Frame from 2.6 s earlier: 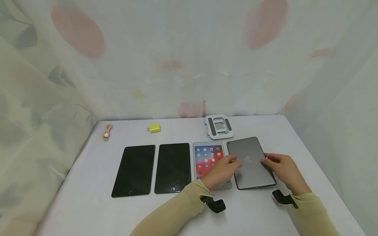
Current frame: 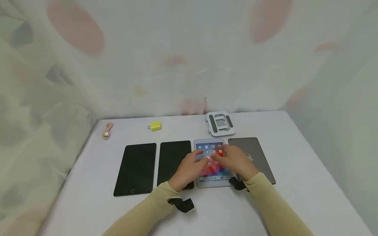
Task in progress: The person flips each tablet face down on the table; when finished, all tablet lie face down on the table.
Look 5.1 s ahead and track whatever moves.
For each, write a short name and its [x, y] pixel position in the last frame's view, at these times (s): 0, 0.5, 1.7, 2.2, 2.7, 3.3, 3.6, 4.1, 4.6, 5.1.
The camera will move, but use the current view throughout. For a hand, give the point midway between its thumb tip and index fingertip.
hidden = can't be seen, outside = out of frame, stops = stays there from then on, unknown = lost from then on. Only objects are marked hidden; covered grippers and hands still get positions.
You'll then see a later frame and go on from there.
gold tablet with white front: [213, 163] [213, 161] [208, 157] [207, 157] [206, 156] [204, 156] [203, 156] [203, 156] [203, 156] [207, 156]
left hand: [202, 155] [198, 151] [193, 142] [193, 141] [196, 141] [195, 141] [195, 141] [195, 141] [196, 141] [200, 144]
right hand: [212, 154] [211, 154] [206, 153] [202, 152] [200, 152] [198, 153] [197, 152] [197, 151] [197, 151] [204, 148]

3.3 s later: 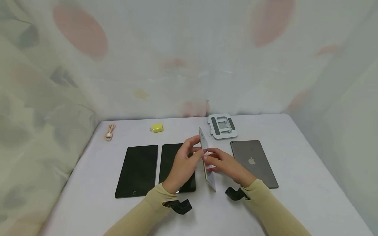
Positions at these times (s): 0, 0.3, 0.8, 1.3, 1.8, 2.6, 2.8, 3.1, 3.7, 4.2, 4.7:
gold tablet with white front: [207, 159] [206, 159] [205, 158] [205, 159] [210, 158] [220, 160] [220, 161] [219, 162] [218, 163] [217, 164] [216, 166]
left hand: [197, 143] [198, 143] [198, 143] [199, 144] [202, 146] [205, 156] [205, 156] [204, 157] stops
right hand: [200, 155] [200, 154] [199, 153] [199, 153] [207, 151] [225, 153] [226, 154] [227, 156] [227, 160] stops

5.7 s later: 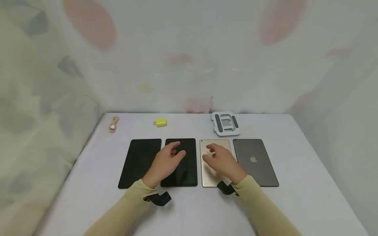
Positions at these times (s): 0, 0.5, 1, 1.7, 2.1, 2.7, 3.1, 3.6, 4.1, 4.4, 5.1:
left hand: [178, 148] [169, 154] [167, 155] [165, 152] [165, 150] [163, 147] [161, 144] [161, 142] [163, 141] stops
right hand: [202, 152] [186, 153] [186, 154] [185, 153] [185, 153] [185, 153] [184, 154] [180, 155] [178, 154] stops

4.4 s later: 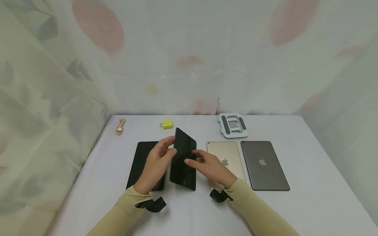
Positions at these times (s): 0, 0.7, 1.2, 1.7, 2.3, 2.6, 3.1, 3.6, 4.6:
space gray tablet with dark screen: [184, 159] [185, 159] [185, 159] [184, 159] [184, 159] [186, 159] [191, 159] [197, 161] [192, 163]
left hand: [171, 143] [173, 144] [174, 145] [175, 146] [177, 147] [179, 148] [183, 153] [184, 158] [178, 157]
right hand: [185, 157] [183, 156] [180, 155] [179, 155] [179, 154] [182, 152] [188, 152] [200, 154] [201, 159]

